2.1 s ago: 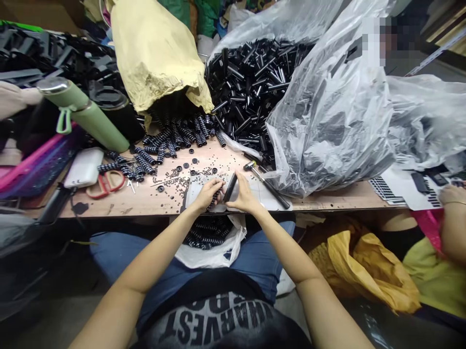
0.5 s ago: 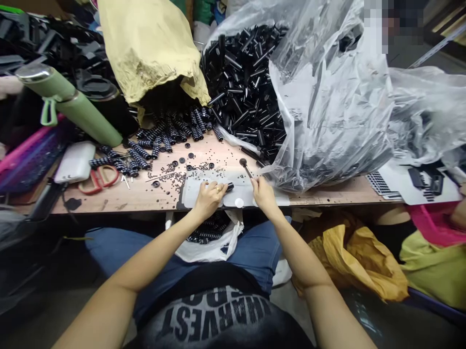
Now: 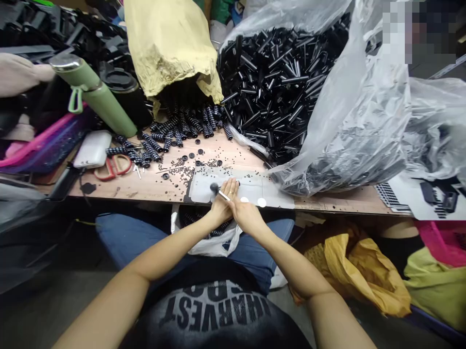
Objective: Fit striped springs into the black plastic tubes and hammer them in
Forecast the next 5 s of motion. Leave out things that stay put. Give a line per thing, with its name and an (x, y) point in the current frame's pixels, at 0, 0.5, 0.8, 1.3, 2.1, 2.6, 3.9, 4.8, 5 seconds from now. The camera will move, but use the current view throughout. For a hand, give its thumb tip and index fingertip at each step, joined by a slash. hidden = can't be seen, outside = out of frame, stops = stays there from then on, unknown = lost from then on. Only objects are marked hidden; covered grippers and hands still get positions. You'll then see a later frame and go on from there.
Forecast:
small black-handled hammer: (230, 201) (245, 179) (251, 179) (251, 179) (251, 179) (251, 179) (251, 179) (261, 187) (258, 187)
striped spring: hidden hidden hidden (209, 142) (219, 177) (209, 186) (225, 184) (218, 186) (219, 186)
black plastic tube: hidden hidden hidden (245, 132) (232, 173) (243, 191) (229, 188) (224, 185) (225, 185)
left hand: (237, 200)/(239, 184) (188, 135)/(185, 131) (197, 135)/(187, 133) (211, 147)/(209, 139) (230, 176)/(228, 178) (212, 187)/(210, 181) (229, 184)/(230, 177) (219, 188)/(228, 184) (219, 189)/(229, 183)
right hand: (231, 201)/(233, 204) (249, 180)/(252, 185) (257, 148)/(257, 148) (245, 140)/(245, 141) (222, 192)/(231, 156) (234, 204)/(244, 176) (221, 200)/(228, 175) (260, 197)/(261, 197) (259, 201)/(257, 202)

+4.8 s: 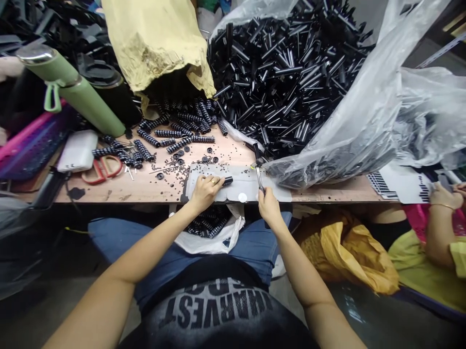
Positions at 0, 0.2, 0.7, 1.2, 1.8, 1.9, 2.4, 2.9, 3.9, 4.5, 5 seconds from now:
small black-handled hammer: (260, 182) (257, 183) (227, 191) (247, 181) (242, 177) (253, 185) stops
striped spring: hidden hidden hidden (178, 145) (195, 160) (195, 163) (200, 164) (208, 170) (212, 167) (226, 182) (227, 182)
black plastic tube: (257, 154) (257, 154) (257, 154) (257, 154) (257, 154) (257, 154) (257, 154) (257, 154) (246, 151) (235, 181) (251, 188)
left hand: (217, 185)/(226, 180) (217, 186)/(227, 180) (232, 197)/(231, 180) (213, 171)/(214, 173) (191, 167)/(192, 161) (193, 172)/(194, 167) (203, 167)/(204, 161) (213, 169)/(214, 161) (220, 164)/(219, 160) (233, 181)/(235, 178) (231, 165)/(236, 168)
right hand: (259, 192)/(260, 192) (258, 196)/(256, 197) (232, 202)/(233, 205) (248, 186)/(253, 188) (223, 164)/(221, 162) (215, 162)/(213, 157) (215, 159)/(213, 159) (216, 167)/(211, 164) (245, 163)/(246, 158) (234, 169)/(226, 177) (238, 204)/(250, 171)

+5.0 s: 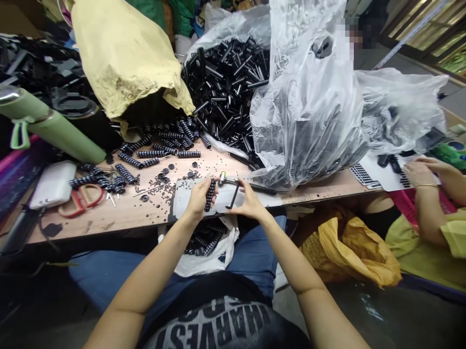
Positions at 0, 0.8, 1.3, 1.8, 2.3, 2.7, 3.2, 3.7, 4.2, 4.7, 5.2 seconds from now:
small black-handled hammer: (248, 184) (248, 184) (245, 185) (239, 200) (230, 199) (246, 187) (249, 191) stops
striped spring: (210, 194) (227, 194) (213, 197) (212, 201) (213, 204) hidden hidden hidden hidden hidden hidden
black plastic tube: (234, 197) (230, 196) (220, 196) (214, 198) (215, 201) hidden hidden hidden hidden hidden hidden
striped spring: hidden hidden hidden hidden (190, 152) (190, 152) (188, 151) (203, 167) (221, 187) (214, 176) (204, 187)
black plastic tube: hidden hidden hidden hidden hidden hidden hidden hidden hidden (240, 186) (215, 188)
left hand: (213, 176)/(219, 179) (232, 188)/(231, 184) (218, 199)/(222, 192) (231, 208)/(224, 190) (225, 202)/(226, 192) (196, 166)/(195, 159) (182, 154)/(185, 150) unknown
right hand: (226, 214)/(234, 179) (221, 213)/(227, 179) (247, 189)/(251, 189) (243, 210)/(240, 216) (234, 205)/(237, 209) (244, 183)/(248, 181) (246, 158)/(242, 158) (241, 162)/(240, 162) (229, 158)/(233, 161) (236, 174)/(245, 177) (208, 200)/(214, 171)

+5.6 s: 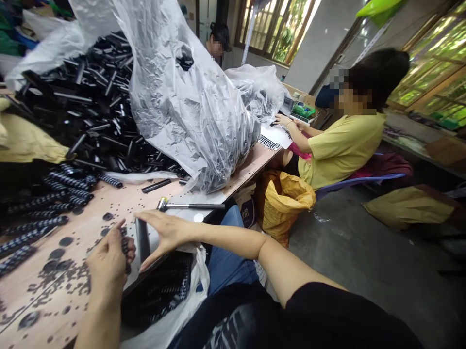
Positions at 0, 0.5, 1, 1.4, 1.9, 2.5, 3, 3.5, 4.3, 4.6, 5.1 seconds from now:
small black-handled hammer: (191, 206) (191, 206) (191, 206) (191, 206) (189, 202) (157, 249) (179, 200) (159, 209) (185, 207) stops
striped spring: (125, 250) (134, 246) (139, 245) (141, 244) (144, 238) (149, 239) hidden hidden hidden hidden hidden
black plastic tube: (143, 239) (138, 241) (143, 240) (144, 238) (150, 230) (151, 232) hidden hidden hidden hidden hidden
striped spring: hidden hidden hidden hidden hidden hidden hidden (26, 252) (99, 251) (99, 255) (71, 274)
left hand: (122, 226)/(127, 218) (128, 219)/(137, 223) (131, 219)/(143, 225) (132, 223)/(146, 224) (145, 241)/(152, 227) (171, 237)/(159, 222) (84, 240)/(92, 237) (37, 248)/(35, 236) (108, 239)/(116, 234) (109, 243)/(115, 238) (82, 260)/(88, 254)
right hand: (145, 267)/(133, 214) (148, 277)/(121, 222) (149, 275)/(131, 219) (146, 264)/(131, 222) (189, 204)/(195, 200) (164, 249)/(173, 251) (180, 205)/(188, 205) (120, 211)/(121, 214) (110, 228)/(110, 218) (111, 232)/(107, 227) (90, 233)/(90, 235)

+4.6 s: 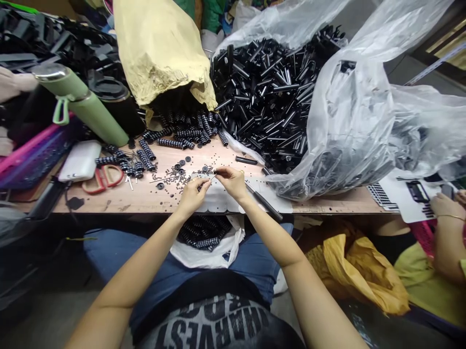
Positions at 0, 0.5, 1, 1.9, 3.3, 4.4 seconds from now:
striped spring: (201, 185) (185, 184) (185, 184) (164, 181) (173, 182) (180, 189)
left hand: (210, 182)/(211, 181) (194, 181)/(195, 179) (192, 180)/(193, 175) (171, 177)/(173, 175) (178, 180)/(178, 173) (170, 176)/(173, 170)
right hand: (214, 176)/(213, 171) (200, 168)/(199, 169) (195, 172)/(195, 174) (183, 161)/(181, 164) (180, 176)/(174, 172) (176, 166)/(172, 163)

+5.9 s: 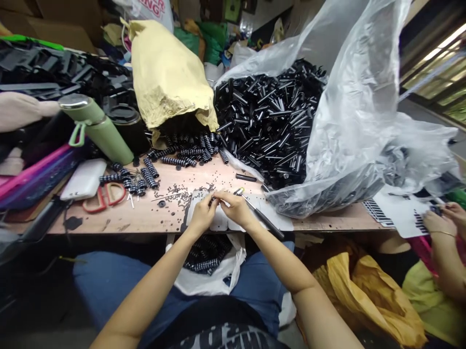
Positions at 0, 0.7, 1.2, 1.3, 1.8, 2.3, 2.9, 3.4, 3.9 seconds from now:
small black-handled hammer: (260, 214) (260, 214) (260, 214) (260, 214) (260, 214) (261, 210) (238, 226) (254, 208) (254, 208)
striped spring: (212, 202) (216, 193) (221, 210) (220, 212) (226, 205) (222, 213) (220, 215) hidden hidden
black plastic tube: (246, 177) (227, 195) (226, 210) (226, 211) (230, 203) (228, 212) (222, 212) hidden hidden
left hand: (218, 198)/(219, 189) (227, 194)/(223, 194) (226, 193)/(227, 192) (228, 194)/(228, 194) (232, 208)/(231, 198) (225, 216)/(230, 208) (235, 218)/(235, 205) (188, 289)/(186, 291) (197, 290)/(194, 285)
right hand: (222, 200)/(212, 194) (228, 200)/(231, 192) (219, 234)/(229, 189) (218, 234)/(227, 191) (219, 225)/(228, 194) (263, 220)/(262, 224) (241, 231)/(243, 231) (206, 272)/(204, 250) unknown

